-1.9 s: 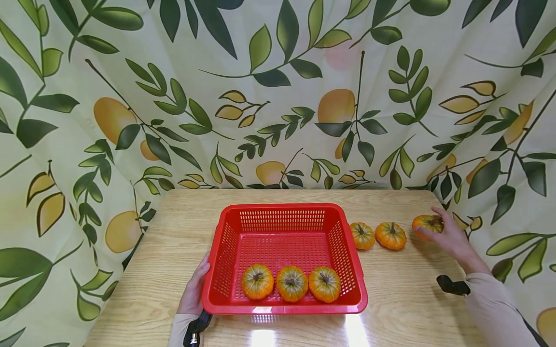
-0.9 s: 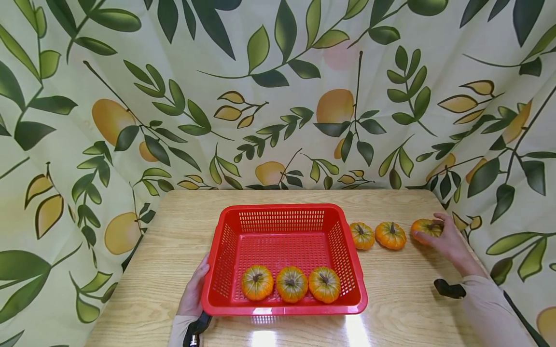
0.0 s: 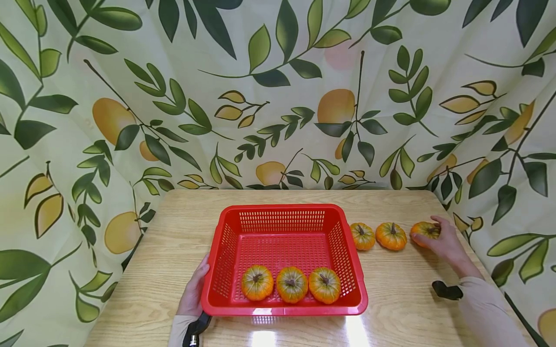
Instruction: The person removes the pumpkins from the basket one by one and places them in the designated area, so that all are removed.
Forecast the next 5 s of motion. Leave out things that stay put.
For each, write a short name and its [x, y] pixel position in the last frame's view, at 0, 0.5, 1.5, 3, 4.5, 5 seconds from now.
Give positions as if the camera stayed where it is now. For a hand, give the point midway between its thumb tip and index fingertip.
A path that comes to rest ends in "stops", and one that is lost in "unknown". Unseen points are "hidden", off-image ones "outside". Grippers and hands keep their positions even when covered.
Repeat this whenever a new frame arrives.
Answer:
right hand: [430, 227] [430, 227] [432, 227] [426, 191] [353, 191] [336, 199]

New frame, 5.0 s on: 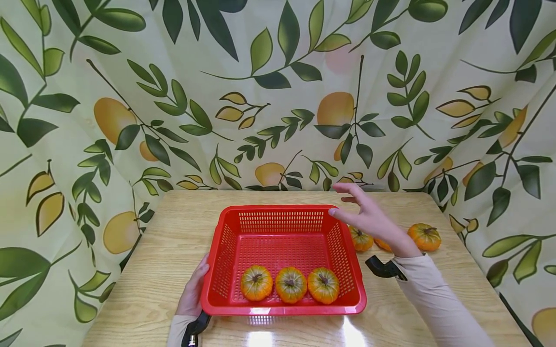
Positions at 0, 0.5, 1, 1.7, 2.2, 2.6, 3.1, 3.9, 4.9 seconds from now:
right hand: [335, 200] [317, 214] [300, 227] [284, 250] [284, 262] [284, 271] [284, 281] [285, 289] [283, 292]

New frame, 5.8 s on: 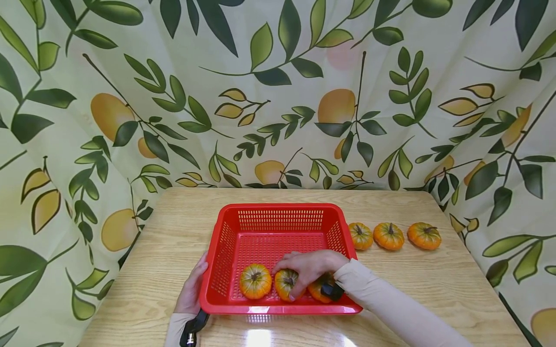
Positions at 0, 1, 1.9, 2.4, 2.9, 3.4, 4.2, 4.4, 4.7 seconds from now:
small orange pumpkin: [289, 284] [289, 284] [289, 284] [289, 284] [287, 281] [284, 278] [287, 270] stops
right hand: [283, 290] [283, 289] [283, 290] [283, 290] [282, 286] [279, 283] [280, 276] stops

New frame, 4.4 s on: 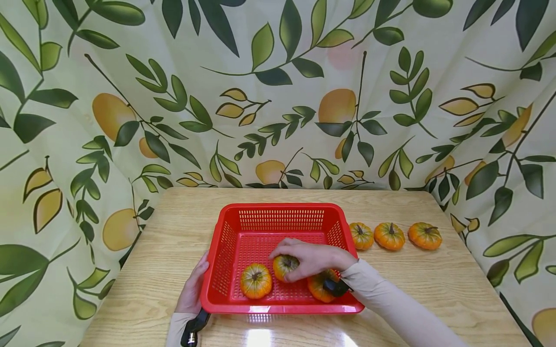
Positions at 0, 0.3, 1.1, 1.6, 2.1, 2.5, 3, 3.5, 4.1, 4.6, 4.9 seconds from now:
small orange pumpkin: [287, 267] [288, 266] [292, 257] [299, 253] [309, 247] [317, 243] [330, 239] [341, 240] [350, 245] [366, 243] [372, 246]
right hand: [280, 274] [280, 275] [282, 266] [289, 259] [298, 253] [307, 247] [319, 243] [331, 243] [340, 247] [356, 243] [362, 246]

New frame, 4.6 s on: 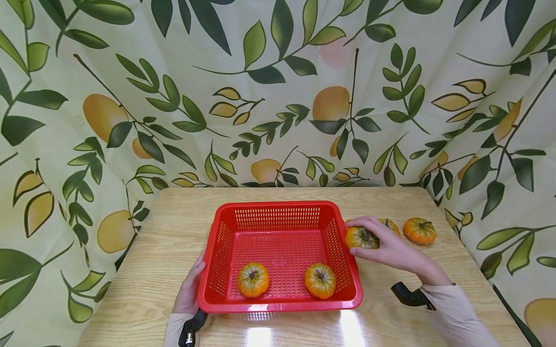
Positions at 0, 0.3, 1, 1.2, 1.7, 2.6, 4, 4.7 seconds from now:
small orange pumpkin: [361, 240] [367, 243] [376, 248] [377, 249] [375, 255] [371, 261] stops
right hand: [352, 240] [357, 243] [368, 248] [369, 250] [368, 255] [363, 262] stops

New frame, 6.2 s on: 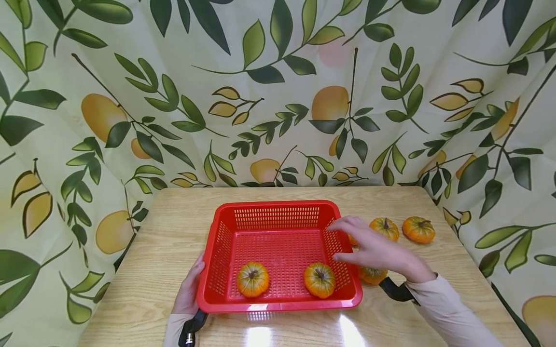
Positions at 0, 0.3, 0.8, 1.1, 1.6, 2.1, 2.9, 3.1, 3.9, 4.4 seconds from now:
small orange pumpkin: [320, 280] [320, 280] [320, 280] [320, 280] [320, 280] [320, 280] [315, 276] [314, 271] [322, 259] [325, 254]
right hand: [333, 247] [324, 254] [312, 266] [309, 272] [315, 284] [324, 286] [322, 277] [320, 274] [324, 261] [331, 253]

